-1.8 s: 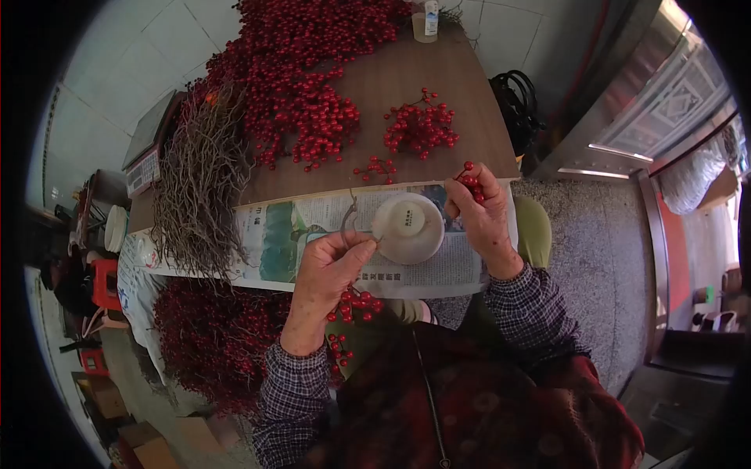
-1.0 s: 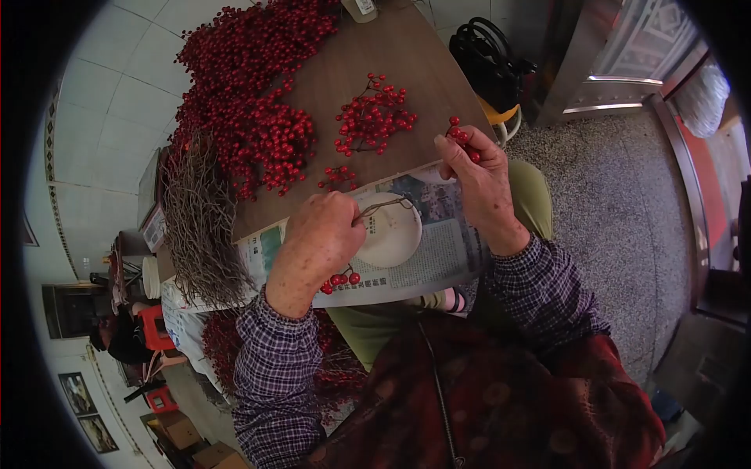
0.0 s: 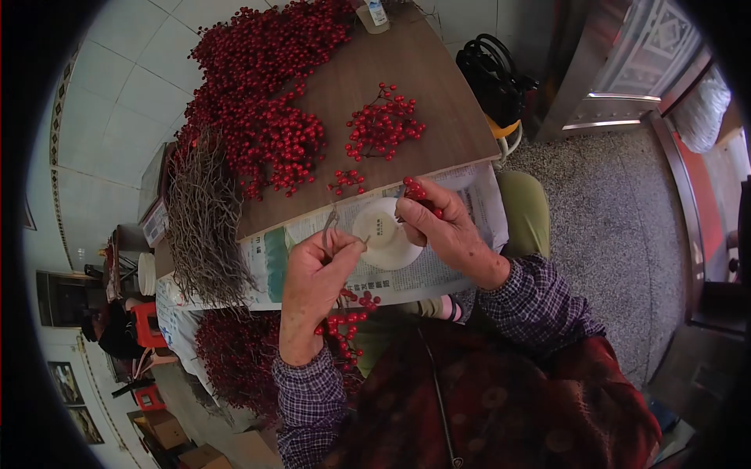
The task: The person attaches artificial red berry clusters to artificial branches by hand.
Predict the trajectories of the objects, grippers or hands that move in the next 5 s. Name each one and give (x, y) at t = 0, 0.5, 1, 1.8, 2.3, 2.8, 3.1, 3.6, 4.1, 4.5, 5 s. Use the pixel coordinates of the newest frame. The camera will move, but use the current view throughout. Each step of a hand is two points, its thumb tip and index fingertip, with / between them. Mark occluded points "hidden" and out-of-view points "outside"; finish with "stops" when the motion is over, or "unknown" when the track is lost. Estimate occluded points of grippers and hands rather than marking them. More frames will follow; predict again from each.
branch with red berry clusters: (334, 291) (364, 293) (365, 294) (369, 293) (359, 300) (268, 347) (262, 379) (285, 372) hidden hidden hidden
small red berry cluster: (418, 193) (399, 208) (395, 211) (398, 215) (391, 217) (208, 301) hidden hidden hidden hidden hidden
left hand: (358, 246)/(359, 253) (376, 248)/(375, 260) (379, 254)/(377, 265) (380, 250)/(381, 258) (371, 253)/(375, 260) (218, 324)/(239, 306) (202, 370)/(211, 356) (255, 370)/(261, 377) (319, 335)/(293, 330) (222, 307)/(236, 304) (192, 275)/(201, 272)
right hand: (399, 211)/(407, 213) (390, 235)/(384, 235) (389, 228)/(386, 238) (386, 227)/(388, 238) (380, 236)/(379, 244) (425, 190)/(406, 181) (429, 174)/(411, 175) (430, 179)/(415, 177) stops

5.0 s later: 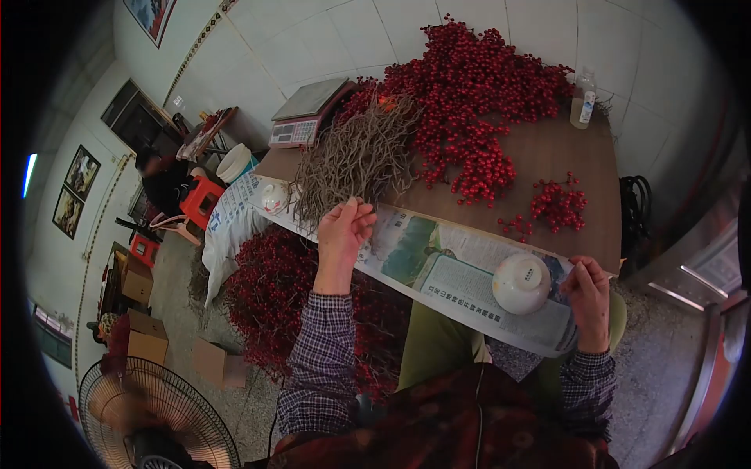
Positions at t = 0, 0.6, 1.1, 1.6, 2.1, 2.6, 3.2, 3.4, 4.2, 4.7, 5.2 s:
forked brown branch: hidden (362, 162) (495, 182) (536, 234) (527, 243) (489, 232) (452, 259) (446, 276) (403, 292) stops
thin bare brown branch: hidden (355, 162) (478, 176) (504, 247) (489, 236) (476, 252) (442, 257) (440, 266) (402, 284) (393, 283) (394, 287)
left hand: (350, 200)/(358, 204) (366, 191)/(377, 188) (478, 294)/(490, 296) (483, 328)/(492, 328) (470, 327)/(475, 323) (440, 333)/(443, 304) (450, 265)/(456, 248) (440, 271)/(454, 257) (405, 288)/(429, 289) (395, 289)/(408, 290) (391, 285)/(405, 288)
right hand: (581, 265)/(574, 260) (585, 264)/(578, 258) (521, 247)/(515, 218) (525, 264)/(516, 233) (529, 261)/(509, 231) (487, 255)/(498, 234) (464, 288)/(472, 252) (472, 287)/(467, 261) (598, 351)/(587, 347) (601, 402)/(611, 385) (563, 377)/(571, 355)

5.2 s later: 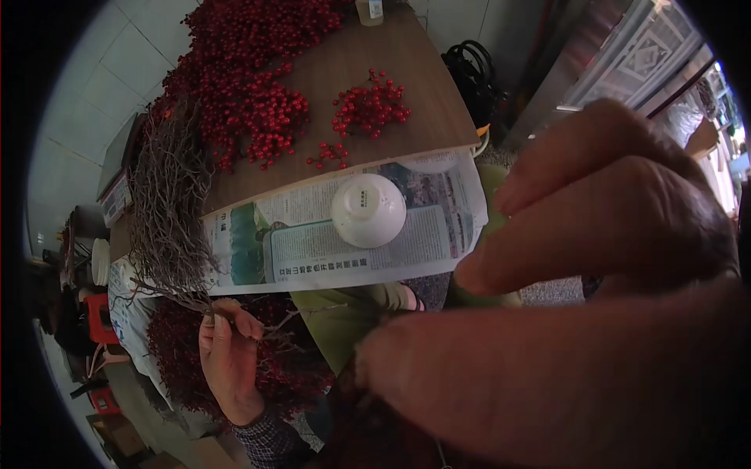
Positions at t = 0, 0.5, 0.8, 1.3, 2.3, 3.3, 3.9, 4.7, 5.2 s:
forked brown branch: (229, 314) (240, 313) (241, 310) (243, 305) (226, 282) (330, 156) (230, 189) (212, 176) (255, 164)
thin bare brown branch: (217, 311) (221, 308) (222, 308) (225, 305) (225, 268) (229, 224) stops
small red berry cluster: (327, 155) (327, 155) (327, 155) (327, 155) (327, 155) (327, 155) (327, 155) (346, 172) (349, 206)
left hand: (212, 311)/(229, 303) (222, 311)/(237, 303) (217, 322)/(231, 313) (229, 301)/(243, 293) (199, 271)/(216, 254) (276, 224)/(265, 207) (299, 248)/(313, 239) (287, 229)/(298, 223) (315, 222)/(329, 220)
right hand: (399, 379)/(370, 355) (481, 316)/(472, 283) (436, 317)/(427, 286) (432, 288)/(428, 255) (332, 339)/(344, 334) (376, 259)/(383, 262) (344, 267)/(345, 255) (347, 161)/(337, 161) (353, 199)/(339, 197)

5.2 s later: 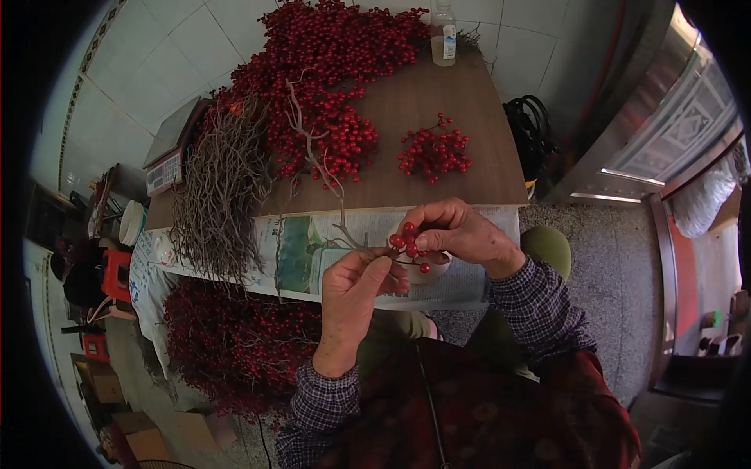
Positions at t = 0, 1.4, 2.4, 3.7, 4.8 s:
forked brown branch: (334, 193) (417, 191) (428, 187) (428, 188) (435, 197)
small red berry cluster: (408, 246) (461, 225) (468, 216) (453, 227) (447, 252)
left hand: (380, 258)/(392, 258) (399, 242)/(391, 248) (401, 237)/(391, 242) (427, 247)/(421, 255) (424, 269)/(413, 277)
right hand: (418, 245)/(404, 239) (463, 236)/(459, 225) (469, 229)/(461, 219) (444, 235)/(442, 224) (489, 193)/(464, 180)

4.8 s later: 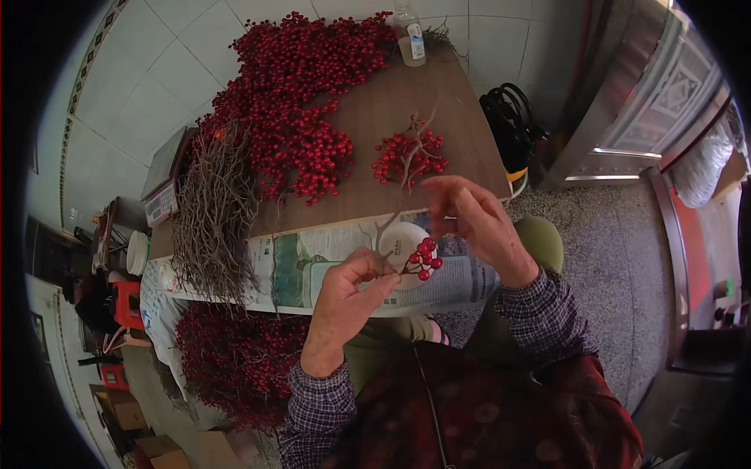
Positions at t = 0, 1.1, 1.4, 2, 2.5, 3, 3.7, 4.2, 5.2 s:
forked brown branch: (399, 205) (377, 206) (239, 229) (246, 239) (269, 214) (326, 195) (393, 211) (425, 214) (407, 188)
small red berry cluster: (422, 258) (317, 266) (301, 270) (325, 265) (322, 254) (313, 251) (333, 228) (355, 215) (355, 229)
small red berry cluster: hidden hidden hidden hidden (408, 123) (431, 182) (473, 189) (466, 199) (448, 223)
left hand: (396, 278)/(384, 287) (354, 291)/(350, 275) (323, 293)/(329, 292) (329, 287)/(333, 284) (336, 281)/(343, 271) (338, 273)/(342, 269) (370, 248)/(368, 245) (389, 247)/(382, 244) (383, 252)/(384, 248)
right hand: (452, 195)/(428, 184) (348, 254)/(349, 260) (340, 294)/(338, 278) (382, 149)/(374, 138) (420, 122)/(414, 118) (438, 168)/(448, 168) (465, 192)/(479, 188) (464, 220)/(459, 214) (428, 238)/(427, 228)

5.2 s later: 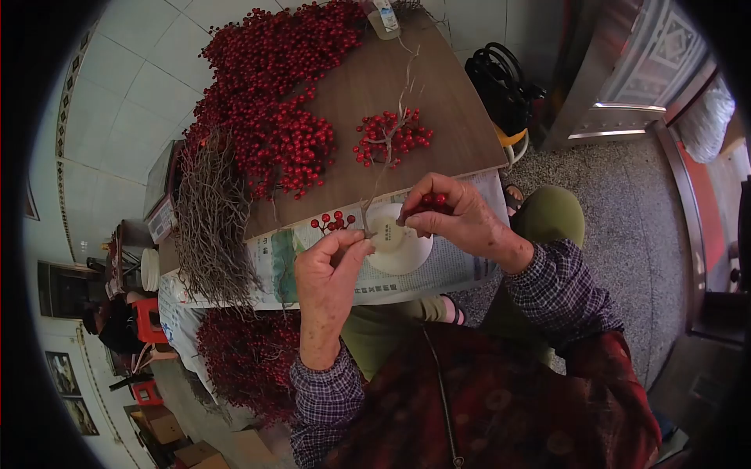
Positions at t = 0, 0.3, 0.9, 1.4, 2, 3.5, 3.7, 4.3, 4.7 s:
forked brown branch: (384, 170) (386, 175) (399, 176) (400, 180) (408, 187) (394, 190) (403, 186) (409, 188) (395, 186)
small red berry cluster: (432, 203) (419, 223) (420, 229) (419, 234) (420, 239) (419, 234) (417, 236) stops
left hand: (365, 243)/(367, 238) (371, 246)/(369, 241) (376, 248)/(371, 242) (378, 251)/(372, 245) stops
right hand: (412, 222)/(409, 211) (405, 229)/(400, 227) (400, 233)/(401, 231) (399, 236)/(402, 236) (399, 243)/(401, 240) (397, 240)/(396, 238) (397, 240)/(395, 238) (397, 249)/(398, 242) (394, 247)/(395, 241)

